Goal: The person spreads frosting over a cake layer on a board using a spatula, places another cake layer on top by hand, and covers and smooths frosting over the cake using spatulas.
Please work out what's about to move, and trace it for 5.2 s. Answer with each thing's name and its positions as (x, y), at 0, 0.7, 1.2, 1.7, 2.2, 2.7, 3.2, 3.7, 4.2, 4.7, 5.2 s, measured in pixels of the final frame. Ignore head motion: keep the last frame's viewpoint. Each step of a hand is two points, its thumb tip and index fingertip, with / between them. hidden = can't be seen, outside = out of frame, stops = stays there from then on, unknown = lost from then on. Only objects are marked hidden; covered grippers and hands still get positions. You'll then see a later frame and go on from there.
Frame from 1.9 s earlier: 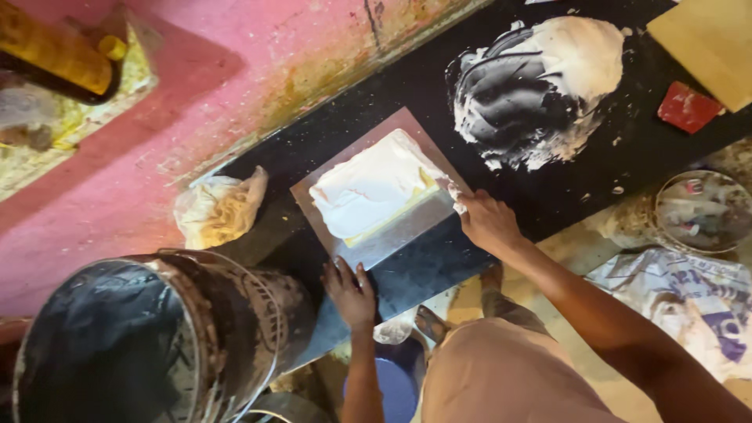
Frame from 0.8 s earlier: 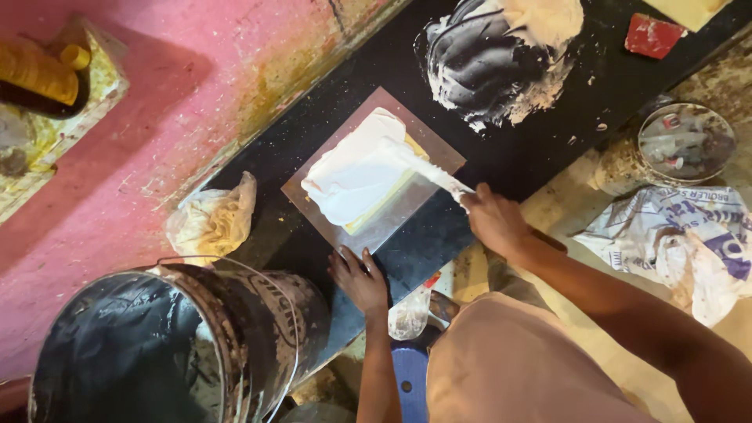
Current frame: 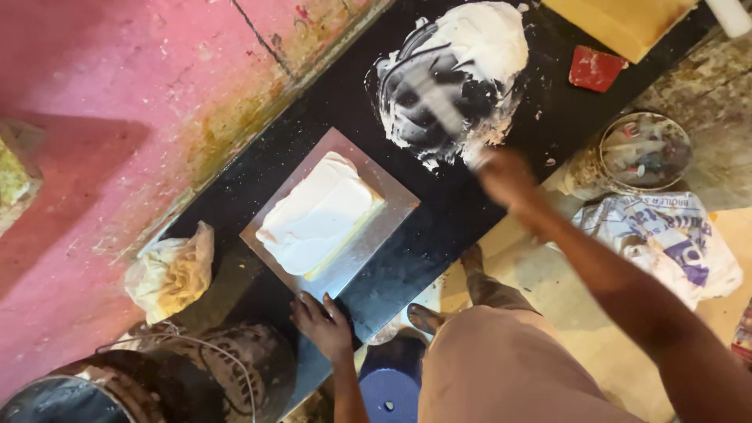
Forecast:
long frosting spatula with wooden handle: (472, 153) (400, 240) (361, 291) (332, 278) (324, 281) (373, 246) (499, 142) (488, 139) (468, 79) (489, 175) (497, 133)
right hand: (475, 167)/(477, 166) (425, 258)/(415, 249) (386, 309)/(375, 296) (354, 296)/(340, 282) (343, 297)/(334, 280) (381, 264)/(371, 249) (503, 169)/(491, 155) (510, 158)/(498, 146) (476, 95)/(468, 79) (503, 177)/(484, 161) (502, 140)/(494, 132)

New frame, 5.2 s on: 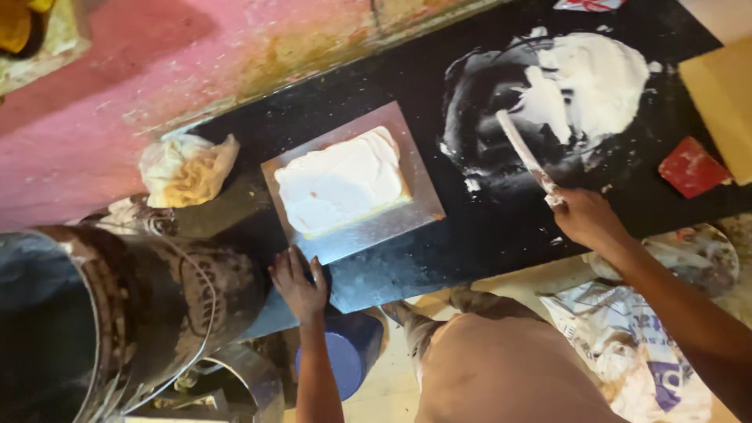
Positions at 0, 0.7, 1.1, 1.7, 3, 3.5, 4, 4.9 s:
long frosting spatula with wooden handle: (549, 188) (391, 98) (458, 216) (505, 207) (438, 230) (616, 192) (602, 185) (311, 134)
frosted rectangular cake on silver board: (347, 183) (346, 186) (350, 181) (355, 168) stops
left hand: (314, 259)/(291, 247) (324, 251)/(327, 254) (290, 201)/(292, 195) (433, 251)/(432, 237) (444, 269)/(445, 264) (471, 252)/(462, 230) (359, 254)/(311, 230) (355, 256)/(327, 231)
right hand: (550, 198)/(546, 186) (400, 110)/(395, 98) (455, 227)/(451, 213) (504, 217)/(501, 207) (553, 200)/(555, 182) (609, 212)/(621, 187) (614, 210)/(612, 192) (315, 165)/(314, 155)

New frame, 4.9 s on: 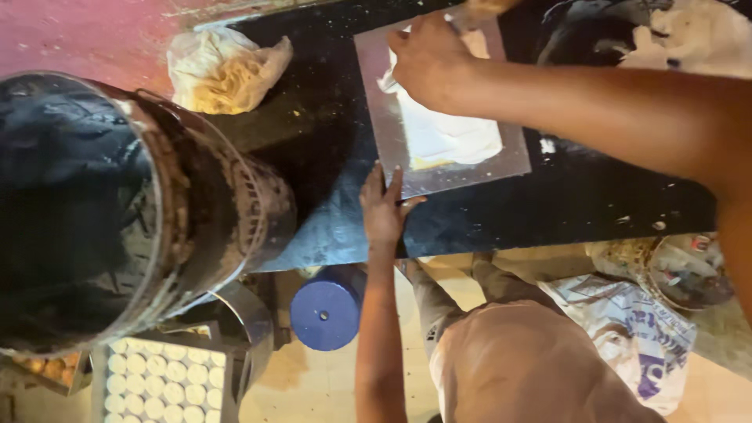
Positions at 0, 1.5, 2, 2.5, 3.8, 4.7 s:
long frosting spatula with wooden handle: (435, 38) (664, 146) (645, 168) (484, 32) (492, 98) (664, 153)
right hand: (431, 78)/(427, 68) (651, 167)/(654, 154) (644, 179)/(636, 172) (444, 75)/(440, 74) (448, 147)/(447, 142) (664, 168)/(660, 156)

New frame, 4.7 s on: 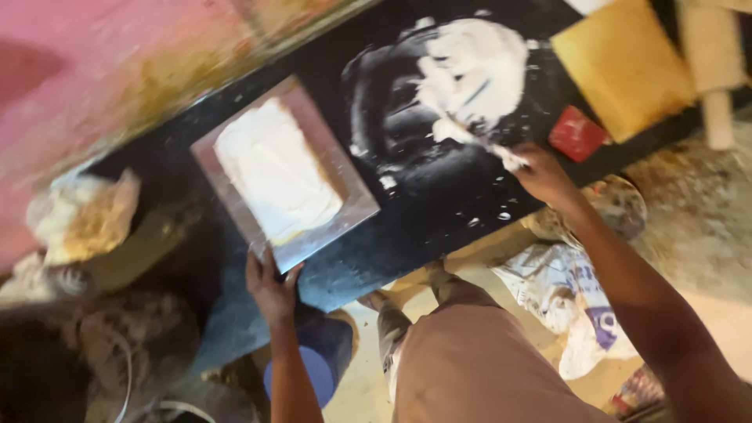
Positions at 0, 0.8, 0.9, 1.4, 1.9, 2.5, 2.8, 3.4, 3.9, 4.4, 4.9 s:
long frosting spatula with wooden handle: (508, 156) (247, 178) (267, 184) (222, 139) (392, 197) (543, 153) (427, 197) (269, 203) (221, 147) (265, 190) (336, 146)
right hand: (512, 170)/(506, 159) (264, 224)/(259, 217) (275, 233)/(271, 226) (244, 178)/(244, 173) (399, 207)/(392, 197) (539, 162)/(535, 152) (435, 207)/(421, 197) (275, 246)/(272, 239) (237, 182)/(241, 176) (277, 238)/(281, 230) (360, 192)/(365, 183)

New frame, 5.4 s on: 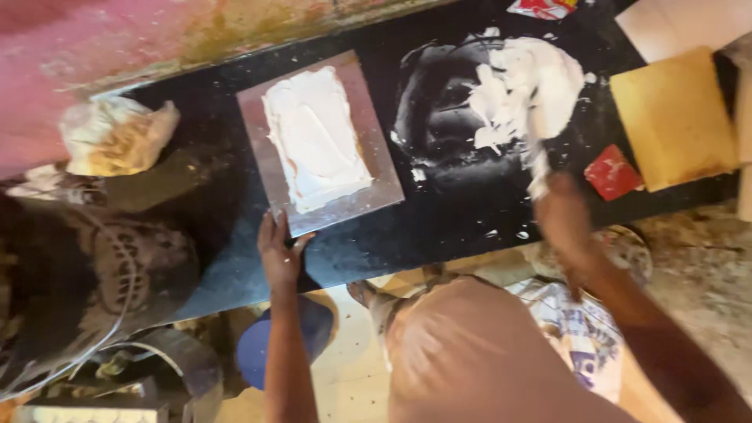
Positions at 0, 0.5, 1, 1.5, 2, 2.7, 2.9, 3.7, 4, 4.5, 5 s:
long frosting spatula with wooden handle: (539, 176) (475, 175) (438, 185) (441, 167) (571, 132) (405, 133) (392, 122) (289, 123) (245, 76) (249, 74) (340, 145)
frosted rectangular cake on silver board: (318, 141) (318, 141) (318, 141) (316, 156) (321, 127) stops
left hand: (311, 235)/(280, 212) (269, 169)/(279, 172) (203, 122)/(203, 129) (239, 194)/(243, 197) (293, 216)/(268, 197) (306, 216)/(263, 191) (307, 218)/(268, 193) stops
right hand: (545, 200)/(546, 188) (472, 179)/(466, 167) (429, 183)/(428, 169) (439, 158)/(441, 145) (564, 143)/(563, 125) (401, 148)/(396, 143) (355, 141)/(337, 132) (285, 164)/(290, 156) (247, 122)/(251, 117) (253, 122)/(260, 117) (310, 194)/(314, 190)

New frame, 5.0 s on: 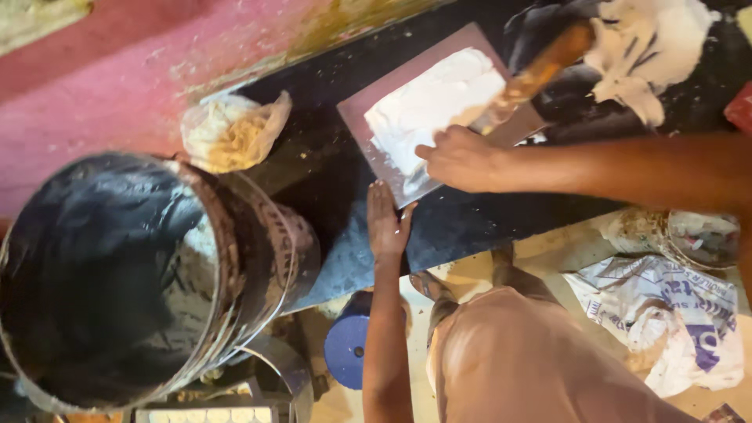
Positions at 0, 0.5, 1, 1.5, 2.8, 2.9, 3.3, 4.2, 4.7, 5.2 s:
long frosting spatula with wooden handle: (486, 121) (691, 108) (674, 112) (462, 84) (385, 53) (406, 66) (434, 85) (545, 128) (510, 78) (542, 151)
frosted rectangular cake on silver board: (437, 110) (437, 110) (437, 110) (437, 110) (437, 110) (437, 110) (437, 110) (436, 103) (401, 120) (420, 105)
left hand: (414, 204)/(382, 182) (407, 205)/(382, 183) (398, 197)/(377, 181) (397, 195)/(374, 181) (397, 197)/(375, 185) (397, 196)/(374, 185) (398, 194)/(375, 183) (368, 180)/(351, 171) (377, 202)/(355, 204) (365, 164)/(364, 155)
right hand: (451, 174)/(451, 170) (685, 112)/(682, 100) (671, 120)/(663, 125) (436, 139)/(429, 141) (374, 100)/(372, 93) (389, 115)/(387, 111) (441, 133)/(448, 128) (540, 122)/(529, 118) (496, 59)/(485, 61) (533, 134)/(520, 136)

